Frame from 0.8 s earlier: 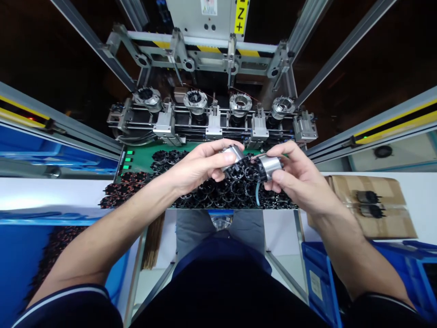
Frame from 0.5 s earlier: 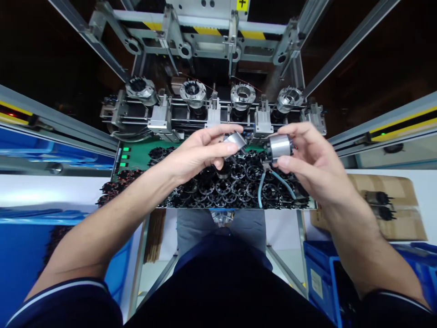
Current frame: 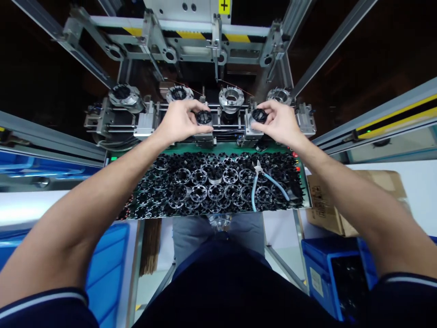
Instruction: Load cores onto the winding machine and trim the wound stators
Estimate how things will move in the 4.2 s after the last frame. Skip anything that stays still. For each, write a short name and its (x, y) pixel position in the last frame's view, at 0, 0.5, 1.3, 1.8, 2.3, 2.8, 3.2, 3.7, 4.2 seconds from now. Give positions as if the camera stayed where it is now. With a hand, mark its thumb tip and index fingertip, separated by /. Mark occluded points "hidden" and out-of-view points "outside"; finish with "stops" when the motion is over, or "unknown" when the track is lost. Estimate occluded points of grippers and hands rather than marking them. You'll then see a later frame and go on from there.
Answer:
steel stator core with black insulator: (259, 116) (258, 116) (285, 90) (283, 91) (279, 96) stops
steel stator core with black insulator: (203, 118) (202, 117) (143, 216) (176, 212) (189, 202) (172, 150) (231, 90) (230, 88) (228, 93)
left hand: (218, 127)/(207, 111) (217, 134)/(207, 113) (150, 219)/(146, 198) (167, 219)/(178, 200) (170, 213)/(193, 197) (122, 156)/(153, 137) (143, 118)/(119, 96) (143, 104)/(127, 94) (148, 105)/(121, 88)
right hand: (252, 126)/(257, 108) (248, 129)/(255, 110) (282, 105)/(280, 85) (282, 103)/(279, 87) (224, 185)/(196, 145) (185, 157)/(160, 124) (224, 98)/(230, 78) (230, 103)/(228, 86) (235, 125)/(232, 87)

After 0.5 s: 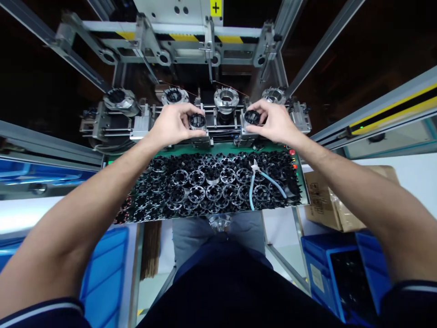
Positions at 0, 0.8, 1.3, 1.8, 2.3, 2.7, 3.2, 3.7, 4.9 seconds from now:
steel stator core with black insulator: (252, 117) (277, 91) (276, 92) (273, 97) stops
steel stator core with black insulator: (197, 120) (140, 220) (173, 214) (184, 203) (165, 153) (224, 93) (224, 90) (222, 96) (228, 99)
left hand: (212, 136)/(202, 116) (147, 222)/(143, 201) (164, 221)/(175, 202) (165, 214)/(189, 199) (116, 160)/(148, 141) (139, 123)/(115, 101) (138, 109)/(122, 99) (143, 110)/(116, 94) (154, 164)/(129, 132)
right hand: (243, 130)/(249, 112) (275, 105)/(273, 86) (275, 103)/(272, 88) (218, 186)/(190, 147) (179, 159)/(154, 128) (218, 100)/(223, 81) (225, 105)/(222, 88) (230, 127)/(226, 90) (305, 147)/(312, 129)

